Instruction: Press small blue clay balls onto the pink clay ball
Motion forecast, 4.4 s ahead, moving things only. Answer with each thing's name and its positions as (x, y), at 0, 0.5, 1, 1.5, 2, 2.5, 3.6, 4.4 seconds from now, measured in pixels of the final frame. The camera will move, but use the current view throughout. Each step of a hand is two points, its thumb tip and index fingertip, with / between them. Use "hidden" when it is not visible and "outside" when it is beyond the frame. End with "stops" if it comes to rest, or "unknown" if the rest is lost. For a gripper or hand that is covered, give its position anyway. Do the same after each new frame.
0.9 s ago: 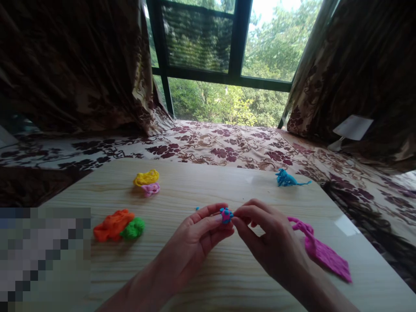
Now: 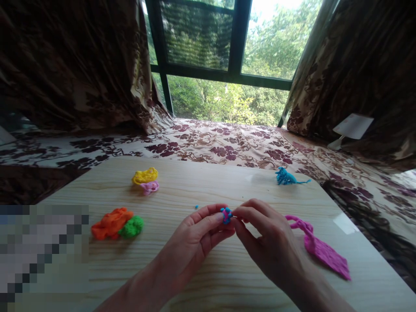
left hand: (223, 216)/(227, 208) (222, 214)/(227, 209) (226, 219)/(229, 206) (229, 221)/(232, 205) (230, 224)/(236, 206) (226, 220)/(232, 208) (222, 213)/(235, 209) (219, 215)/(228, 205)
right hand: (237, 223)/(232, 221) (238, 225)/(231, 228) (243, 220)/(230, 212) (239, 224)/(232, 228) (238, 223)/(233, 230) (239, 223)/(232, 217) (238, 222)/(231, 217) (239, 220)/(234, 213)

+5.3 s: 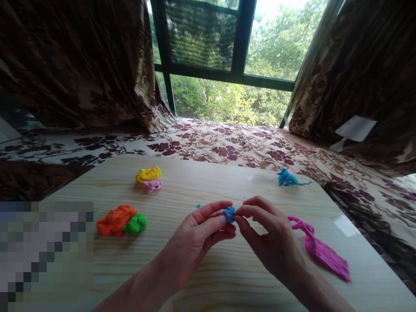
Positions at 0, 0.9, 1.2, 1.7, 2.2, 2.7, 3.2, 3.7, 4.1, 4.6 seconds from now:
left hand: (227, 217)/(232, 206) (226, 215)/(236, 211) (221, 211)/(230, 202) (222, 213)/(232, 208) (223, 213)/(232, 207) (226, 219)/(231, 205) (228, 219)/(233, 207) (227, 216)/(235, 207) (230, 223)/(231, 206) (226, 221)/(231, 207)
right hand: (240, 220)/(235, 219) (242, 226)/(228, 213) (248, 220)/(236, 205) (246, 225)/(231, 211) (248, 220)/(236, 206) (239, 223)/(233, 217) (241, 224)/(236, 220) (239, 225)/(233, 219) (249, 219)/(240, 213) (243, 223)/(236, 217)

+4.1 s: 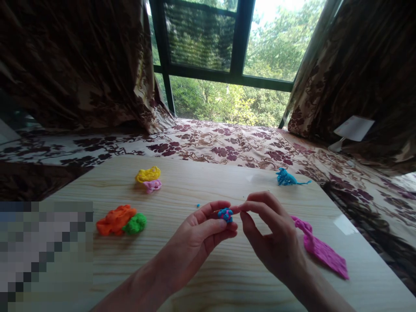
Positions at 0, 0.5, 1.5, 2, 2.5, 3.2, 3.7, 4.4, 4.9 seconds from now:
left hand: (229, 221)/(230, 205) (224, 219)/(229, 206) (223, 219)/(230, 204) (222, 215)/(227, 204) (227, 218)/(229, 206) (224, 216)/(230, 206) (227, 219)/(230, 205) (222, 216)/(228, 205) (223, 214)/(230, 206)
right hand: (247, 217)/(239, 211) (241, 222)/(234, 215) (246, 218)/(237, 211) (239, 223)/(232, 214) (240, 221)/(231, 214) (238, 222)/(232, 217) (240, 219)/(234, 212) (244, 216)/(236, 212) (238, 222)/(233, 215)

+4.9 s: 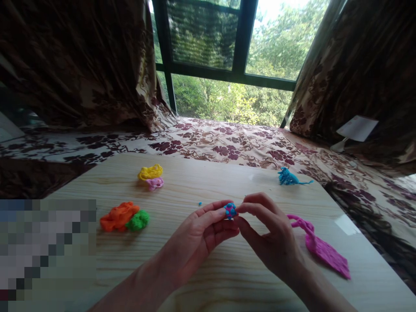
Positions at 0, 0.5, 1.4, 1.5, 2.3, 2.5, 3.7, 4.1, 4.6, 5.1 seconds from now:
left hand: (226, 212)/(233, 204) (230, 214)/(241, 210) (229, 210)/(238, 214) (229, 210)/(239, 217) (224, 209)/(232, 203) (222, 208)/(231, 207) (229, 214)/(233, 213) (226, 211)/(233, 210) (225, 212)/(232, 204) (231, 217)/(233, 205)
right hand: (241, 220)/(236, 213) (241, 220)/(236, 212) (244, 222)/(235, 216) (242, 224)/(234, 217) (250, 215)/(239, 208) (246, 218)/(238, 213) (243, 220)/(236, 217) stops

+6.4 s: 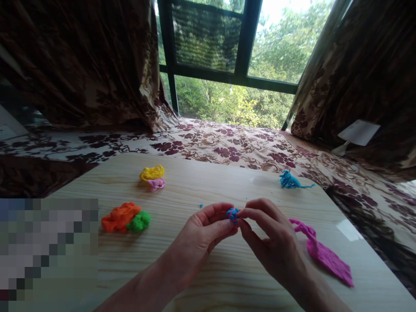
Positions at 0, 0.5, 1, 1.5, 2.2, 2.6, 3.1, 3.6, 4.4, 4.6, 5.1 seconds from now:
pink clay ball with blue dots: (233, 215) (234, 216) (236, 215) (231, 214) (247, 253) (261, 283) (268, 295) (263, 271) (183, 258) (184, 261) (180, 297)
left hand: (235, 221)/(235, 207) (233, 218)/(237, 206) (231, 216)/(240, 209) (226, 210)/(235, 210) (173, 269)/(178, 249) (173, 287)/(185, 274) (211, 213)/(207, 201) (210, 227)/(211, 229) (176, 252)/(184, 245) (179, 251)/(186, 243) (181, 270)/(195, 259)
right hand: (246, 222)/(240, 216) (246, 221)/(241, 215) (246, 222)/(241, 211) (248, 222)/(243, 201) (259, 264)/(248, 245) (274, 286)/(264, 258) (274, 307)/(261, 278) (273, 282)/(264, 249) (185, 274)/(188, 249) (190, 278)/(194, 245) (201, 275)/(188, 285)

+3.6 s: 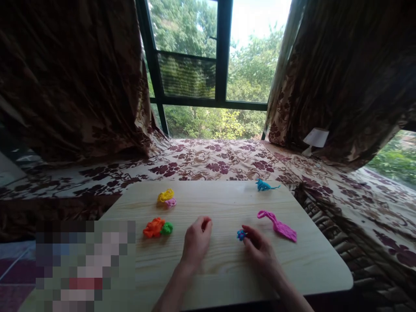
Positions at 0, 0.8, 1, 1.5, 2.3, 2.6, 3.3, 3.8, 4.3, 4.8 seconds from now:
pink clay ball with blue dots: (241, 235) (202, 234) (202, 236) (205, 245) (206, 247) (205, 237) (204, 235) (205, 237) stops
small blue clay ball: hidden hidden hidden hidden (217, 237) (219, 241) (213, 242) (213, 245) (213, 244) hidden
left hand: (213, 221)/(213, 222) (199, 232)/(201, 230) (200, 232)/(202, 229) (203, 236)/(208, 232) (204, 238)/(208, 236) (202, 236)/(203, 229) (207, 237)/(204, 228) (207, 238)/(205, 231) stops
right hand: (245, 237)/(242, 226) (205, 237)/(204, 229) (208, 238)/(207, 226) (212, 234)/(208, 239) (216, 229)/(216, 234) (217, 232)/(216, 233) (213, 236)/(207, 236) (216, 239)/(207, 235) (217, 241)/(205, 231) (216, 244)/(203, 236)

